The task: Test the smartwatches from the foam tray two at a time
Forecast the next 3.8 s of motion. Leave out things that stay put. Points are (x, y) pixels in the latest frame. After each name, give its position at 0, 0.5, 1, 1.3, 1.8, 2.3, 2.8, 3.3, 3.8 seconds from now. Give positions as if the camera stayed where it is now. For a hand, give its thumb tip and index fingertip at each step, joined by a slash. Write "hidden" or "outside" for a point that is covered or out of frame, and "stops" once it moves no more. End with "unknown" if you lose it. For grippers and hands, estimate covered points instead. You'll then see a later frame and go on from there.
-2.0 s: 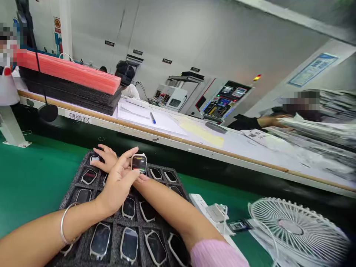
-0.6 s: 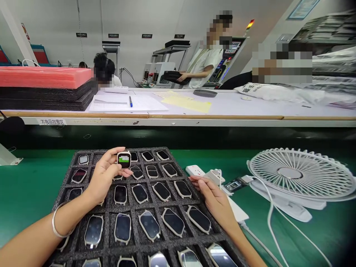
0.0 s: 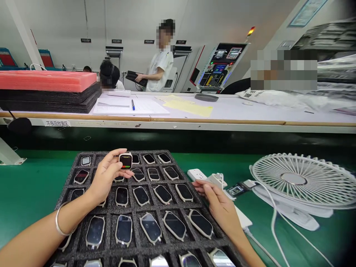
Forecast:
blue pen: (133, 105) (133, 105) (133, 105) (133, 105) (133, 105) (135, 104) (185, 108) (233, 146) (217, 204)
yellow paper sheet: (190, 107) (190, 107) (190, 107) (190, 107) (190, 107) (190, 107) (180, 103) (215, 117) (199, 178)
white power strip with chargers: (218, 194) (214, 193) (235, 187) (238, 190) stops
left hand: (124, 160)/(126, 150) (130, 163)/(122, 145) (134, 164)/(124, 147) (135, 164)/(126, 148) (132, 166)/(127, 152) (128, 165)/(122, 149) (126, 163)/(122, 149) (133, 165)/(125, 151) (137, 167)/(127, 154)
right hand: (203, 183)/(193, 181) (228, 210)/(238, 197) (249, 206)/(250, 198) (259, 211)/(247, 198) (227, 147)/(217, 140) (136, 102)/(131, 106) (184, 109)/(189, 111) (220, 147)/(242, 130) (231, 203)/(210, 197)

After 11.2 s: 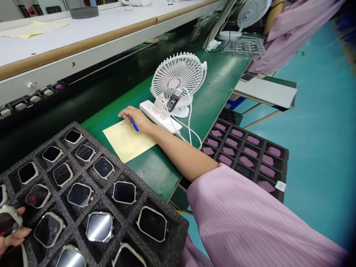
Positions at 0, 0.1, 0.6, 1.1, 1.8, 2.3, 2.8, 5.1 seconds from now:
blue pen: (132, 122) (132, 123) (132, 129) (128, 123) (19, 238) (41, 261) (53, 241) hidden

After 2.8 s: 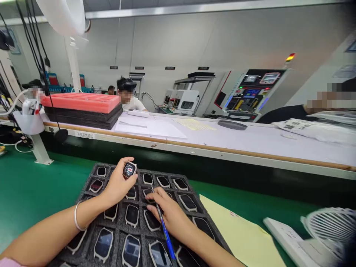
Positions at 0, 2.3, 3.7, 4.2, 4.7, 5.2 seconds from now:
blue pen: (164, 225) hidden (151, 223) (175, 137) (133, 203) (140, 216)
white printed form: (149, 128) (148, 127) (152, 244) stops
small white paper slips: (133, 122) (133, 122) (126, 225) (157, 135) (160, 139) (160, 139)
left hand: (135, 172)/(132, 157) (123, 138)/(123, 127) outside/(111, 265) outside/(111, 256) (102, 266)/(108, 238) (103, 264)/(109, 237)

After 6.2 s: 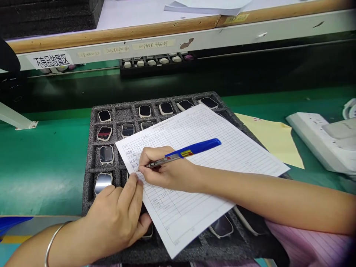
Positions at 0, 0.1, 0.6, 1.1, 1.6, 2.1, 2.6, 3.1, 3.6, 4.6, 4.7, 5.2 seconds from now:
blue pen: (179, 155) (178, 155) (181, 156) (180, 153) (180, 155) (181, 155) (182, 147) (179, 146) (180, 154) (181, 151) stops
right hand: (141, 169)/(147, 174) (141, 169)/(147, 173) (142, 168)/(150, 173) (142, 169)/(148, 173) (143, 170)/(149, 174) (144, 169)/(150, 174) (148, 164)/(155, 168) (144, 166)/(151, 165) (145, 168)/(153, 171) (146, 166)/(156, 168) stops

